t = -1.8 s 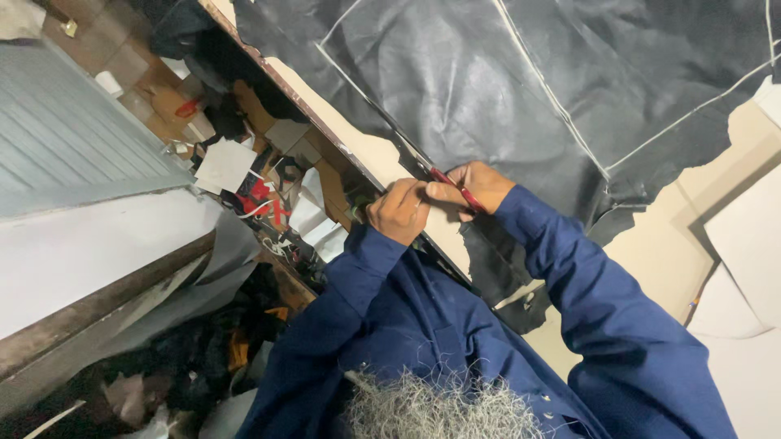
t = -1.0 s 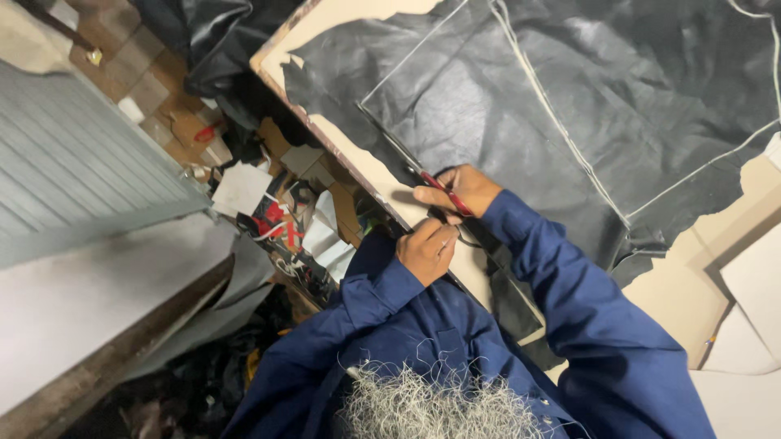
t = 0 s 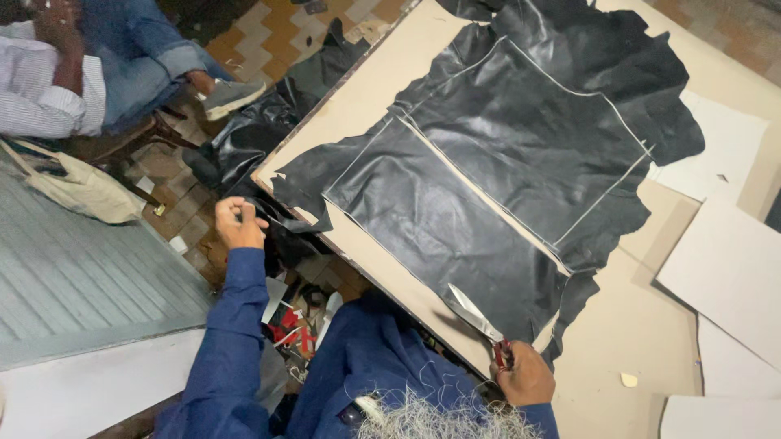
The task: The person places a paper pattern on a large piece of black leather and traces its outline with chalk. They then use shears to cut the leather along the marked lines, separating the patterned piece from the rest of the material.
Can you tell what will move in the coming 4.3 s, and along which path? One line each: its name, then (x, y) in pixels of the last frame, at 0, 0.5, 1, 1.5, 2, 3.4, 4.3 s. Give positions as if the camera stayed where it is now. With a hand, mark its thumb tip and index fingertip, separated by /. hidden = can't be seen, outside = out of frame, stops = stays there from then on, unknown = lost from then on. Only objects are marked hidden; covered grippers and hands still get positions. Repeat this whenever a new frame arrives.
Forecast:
red-handled shears: (491, 334) (438, 316) (371, 313) (354, 265) (358, 270) (356, 255) (333, 255)
long black leather offcut: (305, 189) (297, 129) (332, 145) (347, 158) (351, 169) (326, 141) (326, 141)
left hand: (248, 206)/(242, 203) (312, 179)/(313, 153) (322, 186)/(327, 176) (337, 215)/(332, 179) (318, 194)/(336, 187) (318, 122)/(318, 98) (334, 126)/(325, 94)
right hand: (494, 367)/(507, 356) (419, 341)/(432, 352) (361, 333)/(359, 345) (346, 281)/(338, 304) (352, 288)/(337, 312) (343, 268)/(325, 284) (323, 256)/(306, 270)

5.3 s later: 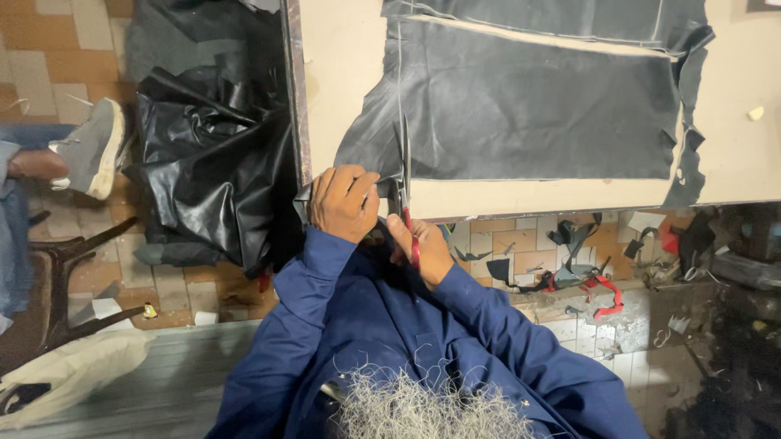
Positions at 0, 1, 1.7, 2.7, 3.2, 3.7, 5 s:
red-handled shears: (406, 207) (404, 122) (437, 126) outside (680, 163) hidden hidden
long black leather offcut: (370, 149) (366, 147) (392, 155) (691, 142) outside stops
left hand: (372, 187)/(376, 175) (373, 191)/(374, 183) (373, 203)/(374, 195) (492, 194)/(491, 186) (435, 152)/(405, 139) (522, 243)/(505, 231) (570, 227)/(560, 221)
right hand: (395, 219)/(396, 242) (400, 145)/(404, 180) (434, 165)/(437, 189) outside (695, 199)/(700, 202) (673, 170)/(683, 157) (654, 154)/(647, 130)

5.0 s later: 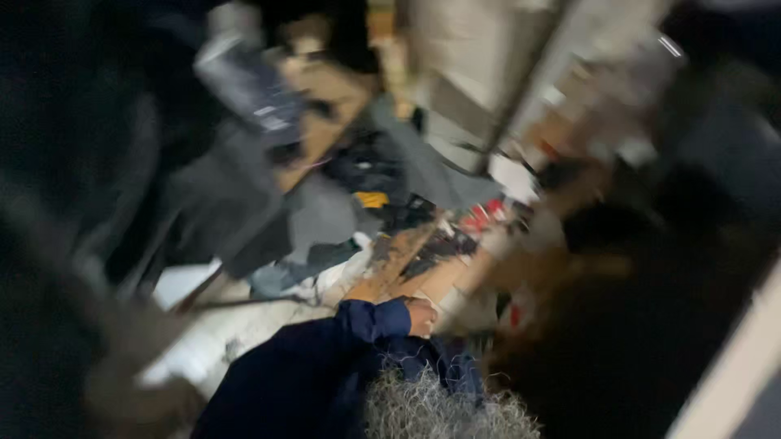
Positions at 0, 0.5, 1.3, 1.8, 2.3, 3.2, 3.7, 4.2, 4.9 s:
large chalk-marked black leather hide: (695, 406) (695, 406) (695, 406) (695, 406) (695, 406) (695, 406) (695, 406) (695, 406) outside
rectangular black leather panel: (572, 343) (572, 343) (572, 343) (572, 343) (572, 343) (572, 343) (697, 402) outside outside
clear plastic bag with dark contents: (250, 85) (250, 85) (431, 177) outside outside outside outside outside outside
left hand: (437, 328)/(444, 323) (360, 271)/(347, 243) (425, 187)/(406, 197) outside (712, 392)/(713, 387) (761, 324)/outside (779, 353)/outside outside outside

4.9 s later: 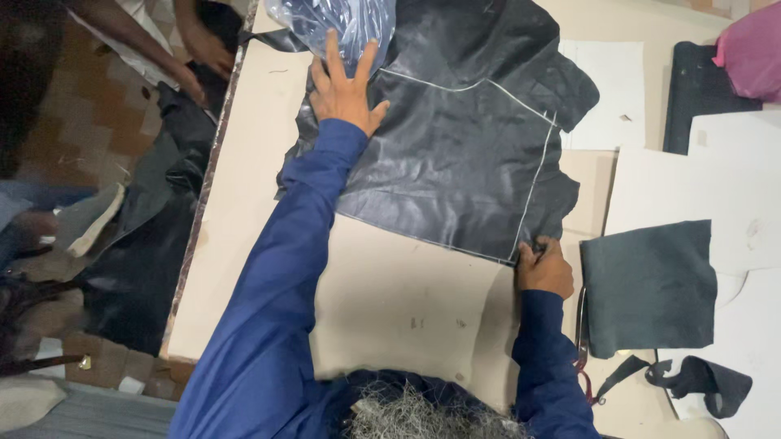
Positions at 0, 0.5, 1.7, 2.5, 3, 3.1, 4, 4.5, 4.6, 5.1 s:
large chalk-marked black leather hide: (445, 140) (470, 194) (542, 290) (411, 236) (410, 230) (412, 232) (459, 242) stops
small ragged black leather scrap: (577, 297) (577, 297) (577, 297) (577, 297) (578, 310) (578, 313) (580, 339) (599, 346) (603, 351) (659, 383)
clear plastic bag with dark contents: (336, 27) (334, 59) hidden (343, 26) stops
white paper pattern sheet: (607, 95) (607, 95) hidden (592, 146) (583, 105) (579, 103) hidden hidden hidden hidden
left hand: (377, 108)/(368, 47) (315, 58)/(318, 45) (284, 115)/(257, 108) (270, 295)/(244, 283) (273, 291)/(243, 276) (274, 288)/(244, 272) (474, 296)/(459, 240) (493, 249)/(472, 203) (506, 258)/(487, 211) (501, 262)/(494, 218)
right hand: (521, 248)/(545, 245) (600, 319)/(609, 313) (734, 345)/(734, 353) (569, 205)/(578, 175) (576, 134)/(600, 112) (577, 134)/(602, 108) (586, 372)/(599, 364) (565, 392)/(579, 378) (556, 392)/(563, 378) (580, 372)/(597, 365)

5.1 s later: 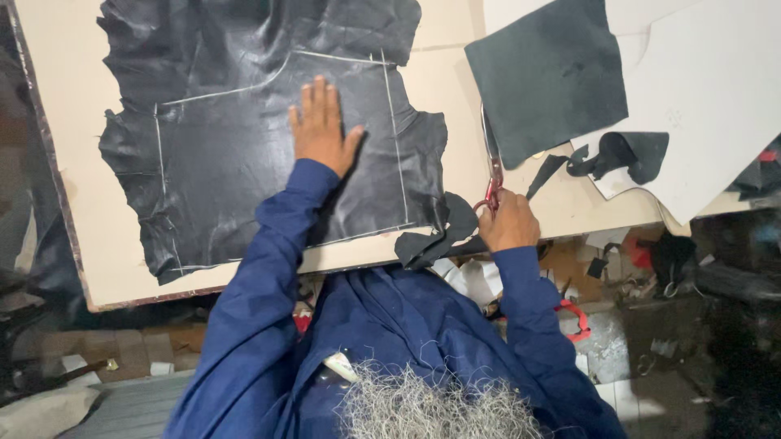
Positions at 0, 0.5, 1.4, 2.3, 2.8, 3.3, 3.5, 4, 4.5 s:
red-handled shears: (493, 177) (527, 240) (449, 258) (444, 197) (442, 176) (442, 154) (441, 154) (442, 127) (495, 66)
left hand: (364, 132)/(332, 84) (442, 227)/(452, 185) (387, 178)/(378, 129) (388, 172)/(376, 123) (391, 172)/(380, 123) (394, 174)/(383, 124) (394, 174)/(384, 125) (395, 173)/(385, 123) (402, 178)/(371, 138)
right hand: (484, 209)/(499, 196) (515, 287)/(516, 289) (438, 281)/(449, 300) (430, 213)/(445, 237) (427, 193)/(444, 224) (425, 171)/(444, 198) (425, 168)/(440, 198) (425, 145)/(441, 174) (501, 88)/(526, 103)

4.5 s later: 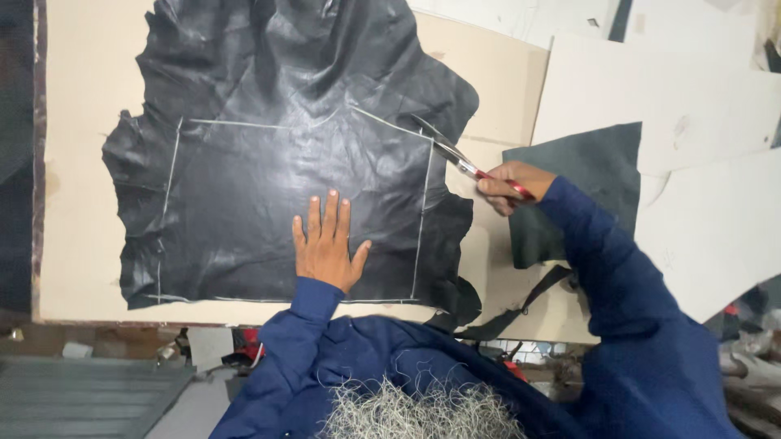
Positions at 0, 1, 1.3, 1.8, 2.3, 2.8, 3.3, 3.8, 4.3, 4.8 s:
red-handled shears: (473, 171) (475, 164) (445, 149) (436, 147) (473, 283) (451, 316) (444, 317) (426, 320) (407, 323) (382, 328)
large chalk-marked black leather hide: (299, 159) (299, 159) (299, 159) (299, 159) (299, 159) (283, 264) (304, 255) (304, 259) (300, 249) (297, 253)
left hand: (364, 247)/(341, 203) (385, 250)/(368, 208) (384, 247)/(367, 208) (384, 249)/(365, 210) (347, 251)/(329, 219) (389, 329)/(397, 327) (393, 316)/(398, 313) (398, 318)/(402, 317) (400, 319)/(404, 317) (404, 325)/(404, 325)
right hand: (476, 187)/(495, 205) (481, 192)/(519, 191) (457, 180)/(497, 175) (439, 178)/(472, 172) (500, 311)/(508, 312) (475, 335)/(492, 338) (463, 337)/(479, 328) (442, 344)/(466, 331) (422, 344)/(449, 335) (397, 350)/(423, 339)

